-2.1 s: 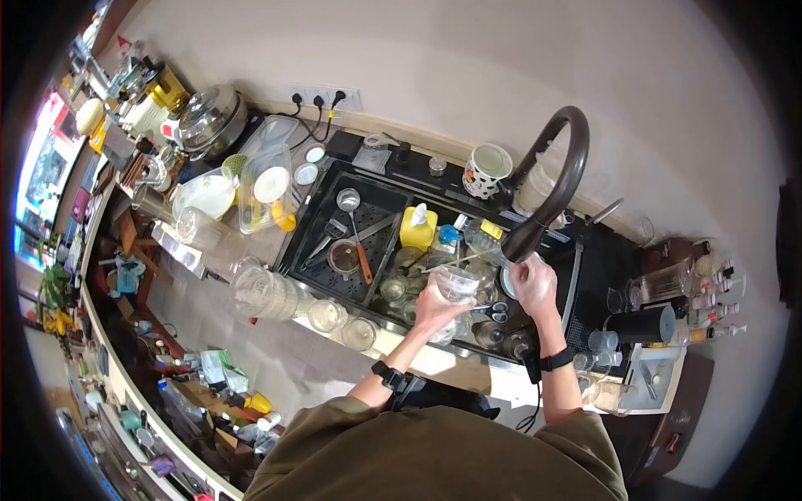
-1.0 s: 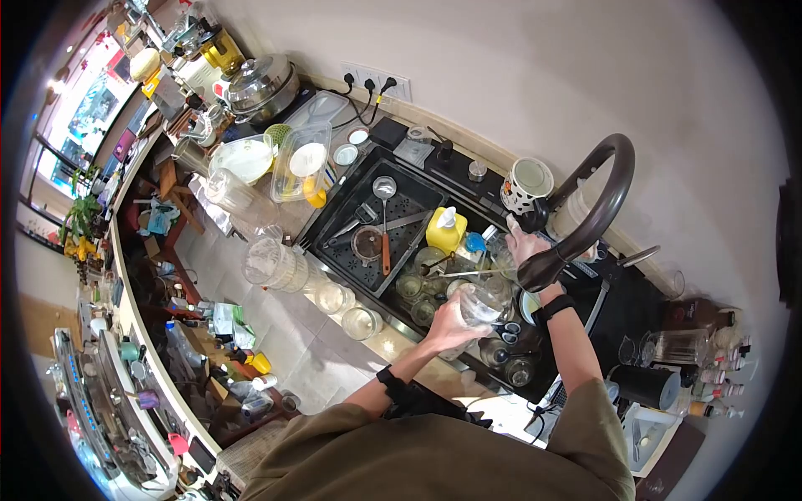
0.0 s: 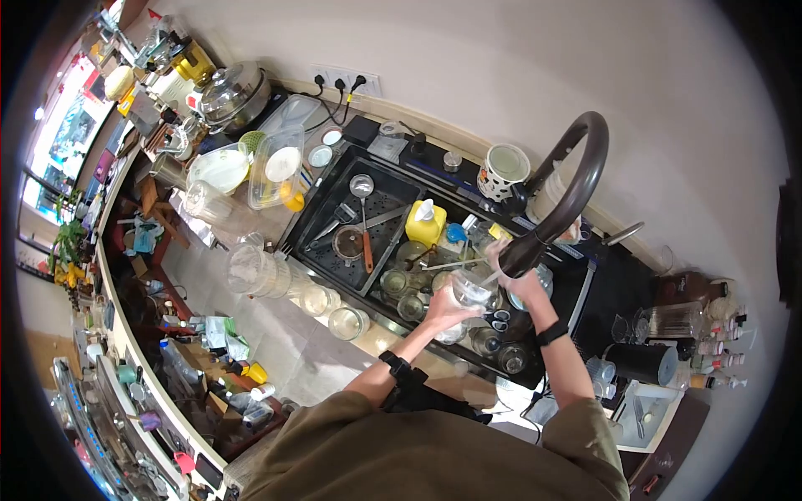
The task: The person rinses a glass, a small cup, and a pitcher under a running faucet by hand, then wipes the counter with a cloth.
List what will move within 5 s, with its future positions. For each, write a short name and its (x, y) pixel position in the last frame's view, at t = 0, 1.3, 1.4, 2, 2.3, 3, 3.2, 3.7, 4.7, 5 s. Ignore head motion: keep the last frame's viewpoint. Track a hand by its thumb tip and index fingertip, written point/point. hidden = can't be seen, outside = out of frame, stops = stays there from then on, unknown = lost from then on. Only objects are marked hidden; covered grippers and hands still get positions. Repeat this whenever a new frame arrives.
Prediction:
left hand: (480, 311)/(460, 278) (484, 307)/(485, 266) (491, 304)/(491, 271) (485, 290)/(488, 270) (487, 293)/(481, 263) (491, 302)/(478, 263) (487, 293)/(478, 258) (502, 284)/(499, 265) (489, 270)/(490, 274) (497, 297)/(487, 262)
right hand: (496, 254)/(495, 253) (476, 278)/(478, 287) (479, 286)/(484, 288) (501, 274)/(498, 270) (470, 264)/(472, 275) (480, 239)/(475, 260) (477, 264)/(480, 277) (490, 270)/(495, 273) (494, 272)/(498, 275) (486, 264)/(490, 269)

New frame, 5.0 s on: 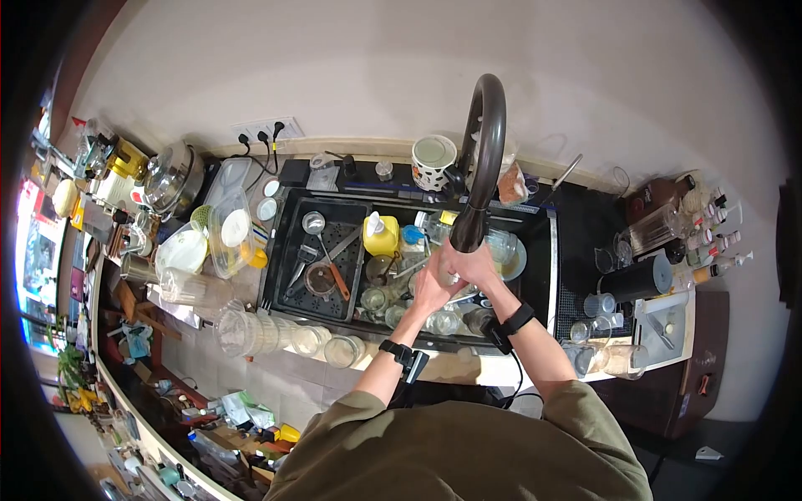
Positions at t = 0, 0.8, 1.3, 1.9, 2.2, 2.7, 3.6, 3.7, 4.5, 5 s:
tall clear glass: (449, 274) (458, 284) (459, 279) (450, 292) (450, 282) (452, 272) (454, 281) (459, 280) (447, 283) (451, 265)
left hand: (467, 277)/(446, 248) (458, 258)/(456, 257) (448, 254)/(450, 256) (437, 258)/(444, 258) (464, 273)/(446, 255) (472, 277)/(445, 244) (442, 257)/(444, 270) (454, 260)/(450, 266) (440, 256)/(450, 257) (470, 279)/(448, 256)
right hand: (446, 251)/(453, 254) (463, 278)/(465, 268) (448, 294)/(474, 266) (442, 246)/(448, 242) (446, 252)/(455, 256) (454, 250)/(455, 256) (459, 263)/(460, 270) (466, 263)/(465, 269) (451, 258)/(453, 272) (458, 258)/(461, 259)

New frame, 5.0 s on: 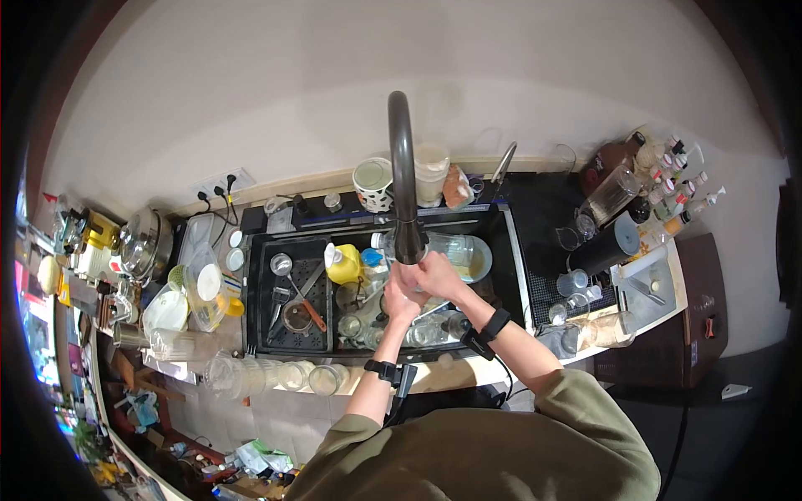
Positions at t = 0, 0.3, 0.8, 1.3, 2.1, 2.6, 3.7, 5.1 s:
tall clear glass: (409, 278) (413, 275) (427, 295) (425, 285) (422, 303) (408, 288) (410, 283) (423, 292)
left hand: (432, 287)/(405, 270) (433, 288)/(405, 264) (400, 266)/(410, 266) (408, 259)/(413, 260) (403, 264)/(408, 262) (425, 290)/(407, 271) (419, 300)/(399, 265) (412, 259)/(405, 260)
right hand: (410, 270)/(415, 271) (430, 243)/(429, 244) (424, 295)/(425, 283) (420, 312)/(442, 265) (408, 257)/(415, 264) (391, 273)/(402, 279) (389, 281)/(385, 280) (426, 271)/(445, 263)

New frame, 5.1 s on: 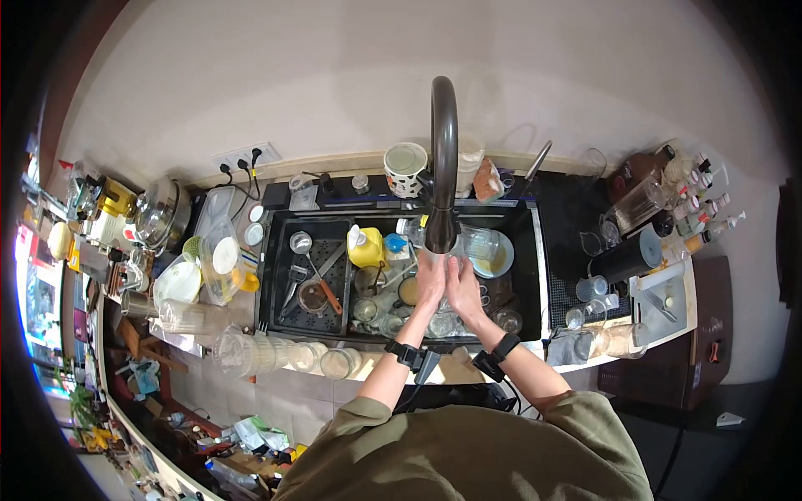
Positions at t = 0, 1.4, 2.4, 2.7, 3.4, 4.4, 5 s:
tall clear glass: (445, 283) (432, 285) (441, 282) (436, 280) (447, 269) (424, 275) (453, 280)
left hand: (438, 249)/(430, 249) (449, 288)/(423, 267) (428, 261)/(447, 263) (428, 257)/(435, 263) (442, 252)/(420, 246) (405, 257)/(422, 261) (421, 254)/(432, 253)
right hand: (451, 262)/(469, 256) (415, 258)/(421, 269) (443, 262)/(449, 250) (443, 262)/(452, 256) (444, 289)/(454, 263) (428, 297)/(428, 261) (460, 287)/(464, 268)

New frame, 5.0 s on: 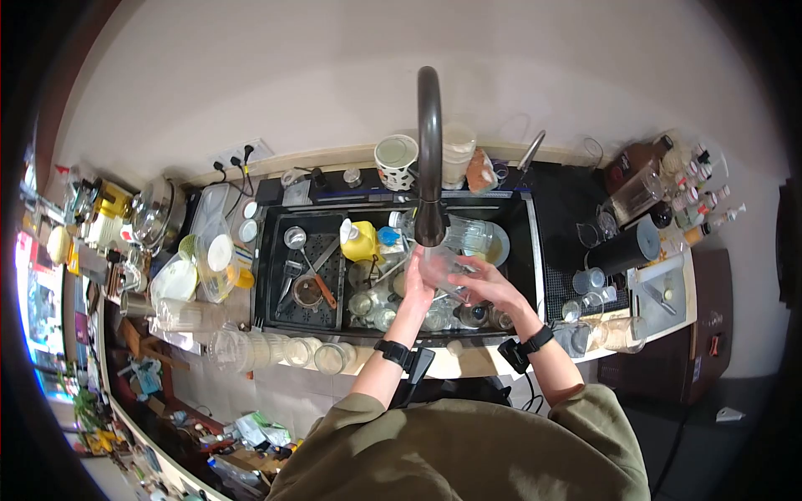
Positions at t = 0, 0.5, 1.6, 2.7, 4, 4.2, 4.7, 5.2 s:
tall clear glass: (446, 273) (438, 267) (462, 281) (571, 224) (562, 232) stops
small clear glass cup: (333, 357) (333, 357) (333, 357) (333, 357) (377, 322) (420, 273) (442, 270) (440, 266)
left hand: (413, 247)/(425, 246) (450, 257)/(413, 232) (430, 246)/(434, 254) (410, 289)/(409, 287) (380, 332)/(363, 303) (432, 284)/(412, 261) (444, 245)/(438, 245) (447, 272)/(422, 257)
right hand: (452, 280)/(457, 261) (439, 302)/(444, 258) (469, 296)/(483, 264) (572, 222)/(597, 200) (423, 255)/(421, 269) (436, 257)/(426, 270) (436, 281)/(453, 266) (439, 289)/(447, 264)

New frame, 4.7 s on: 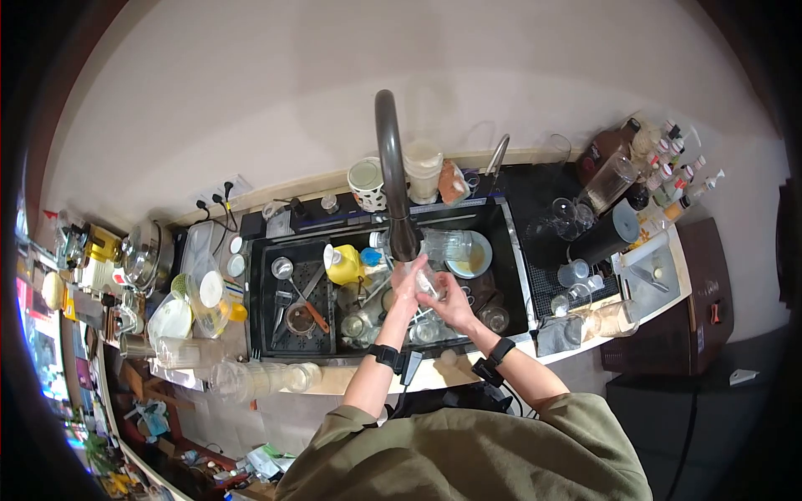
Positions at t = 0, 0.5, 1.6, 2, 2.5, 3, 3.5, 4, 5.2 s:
left hand: (424, 259)/(418, 259) (430, 284)/(404, 272) (432, 286)/(428, 267) (420, 264)/(417, 263) (426, 258)/(422, 261) (412, 262)/(408, 259) (404, 266)/(410, 267) (424, 282)/(419, 279) (443, 309)/(425, 273)
right hand: (421, 294)/(435, 278) (424, 302)/(429, 277) (421, 266)/(424, 279) (420, 282)/(419, 281) (416, 299)/(432, 268) (413, 284)/(419, 284) (414, 293)/(422, 272) (401, 268)/(418, 281) (445, 257)/(448, 274)

